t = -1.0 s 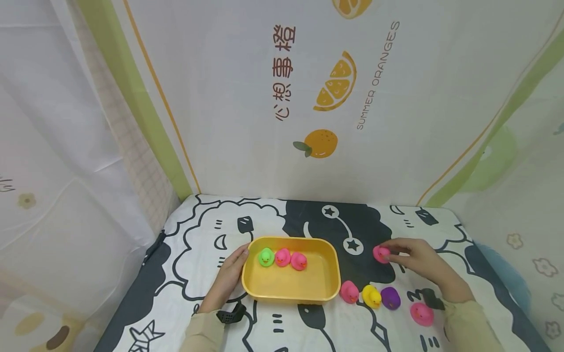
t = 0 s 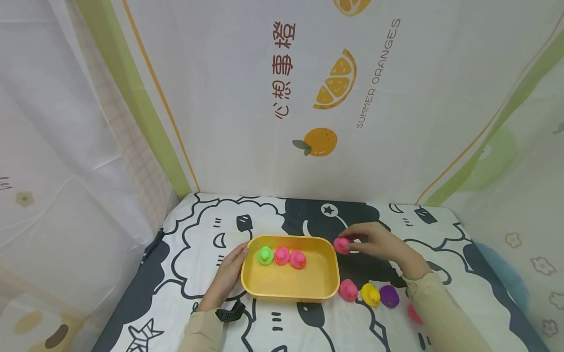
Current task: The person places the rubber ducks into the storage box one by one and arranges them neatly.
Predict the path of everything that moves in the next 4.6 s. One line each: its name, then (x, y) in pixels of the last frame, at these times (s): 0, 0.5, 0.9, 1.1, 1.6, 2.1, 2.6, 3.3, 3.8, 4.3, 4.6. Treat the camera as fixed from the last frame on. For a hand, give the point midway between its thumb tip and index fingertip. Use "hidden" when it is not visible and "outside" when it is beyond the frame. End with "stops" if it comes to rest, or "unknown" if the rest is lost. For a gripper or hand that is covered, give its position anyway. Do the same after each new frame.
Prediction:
pink rubber duck: (342, 245) (324, 254) (316, 261) stops
right hand: (337, 246) (317, 255) (310, 262) (310, 263) (308, 264) (308, 264) (307, 262) (332, 249) (354, 250) (376, 267) (383, 284)

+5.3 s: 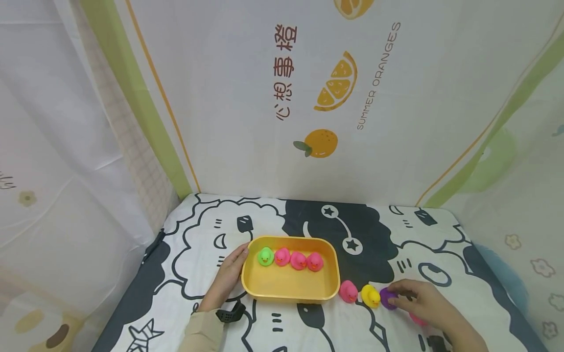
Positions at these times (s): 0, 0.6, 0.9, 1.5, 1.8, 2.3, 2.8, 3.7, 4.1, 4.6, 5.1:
purple rubber duck: (389, 298) (389, 298) (389, 295) (388, 290) (389, 288) (386, 277) (362, 257) (292, 266) (285, 268) (275, 273) (269, 277)
right hand: (384, 299) (385, 302) (386, 299) (385, 292) (387, 290) (382, 277) (359, 257) (286, 266) (277, 269) (266, 274) (259, 279)

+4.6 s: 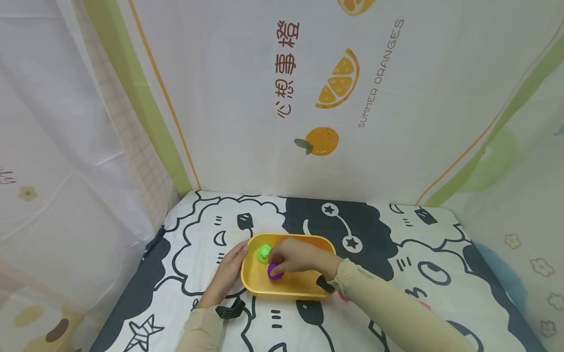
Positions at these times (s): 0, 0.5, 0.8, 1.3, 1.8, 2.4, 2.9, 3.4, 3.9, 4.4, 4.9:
right hand: (266, 272) (259, 277) (258, 277) (260, 266) (277, 256) (319, 245) (348, 274) (347, 285) (344, 292) stops

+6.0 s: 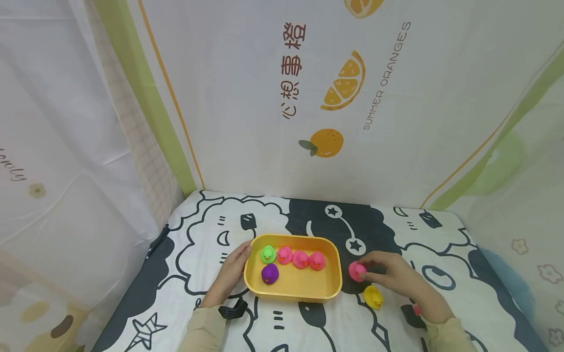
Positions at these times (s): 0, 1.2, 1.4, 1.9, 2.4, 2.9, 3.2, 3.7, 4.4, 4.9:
pink rubber duck: (357, 272) (316, 255) (306, 258) (297, 268) (287, 273) stops
right hand: (354, 272) (312, 256) (303, 258) (290, 269) (279, 275) (280, 278) (278, 277) (276, 271) (283, 266) (302, 256)

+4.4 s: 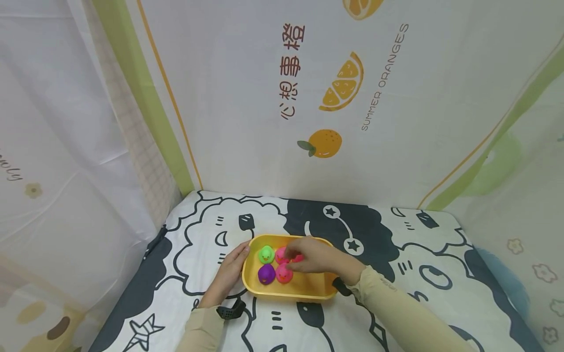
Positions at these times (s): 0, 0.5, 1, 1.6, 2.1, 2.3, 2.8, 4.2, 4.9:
right hand: (282, 266) (300, 256) (341, 254) (369, 286) (367, 296) (368, 300) (369, 302) (368, 296) (370, 291)

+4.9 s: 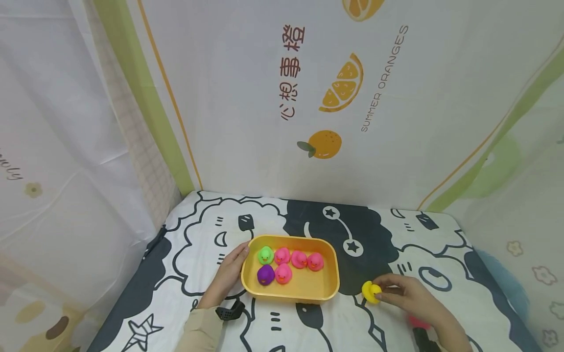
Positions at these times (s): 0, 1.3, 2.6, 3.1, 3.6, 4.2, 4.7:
yellow rubber duck: (371, 291) (363, 264) (313, 263) (301, 271) stops
right hand: (369, 292) (360, 264) (310, 265) (296, 273) (295, 278) stops

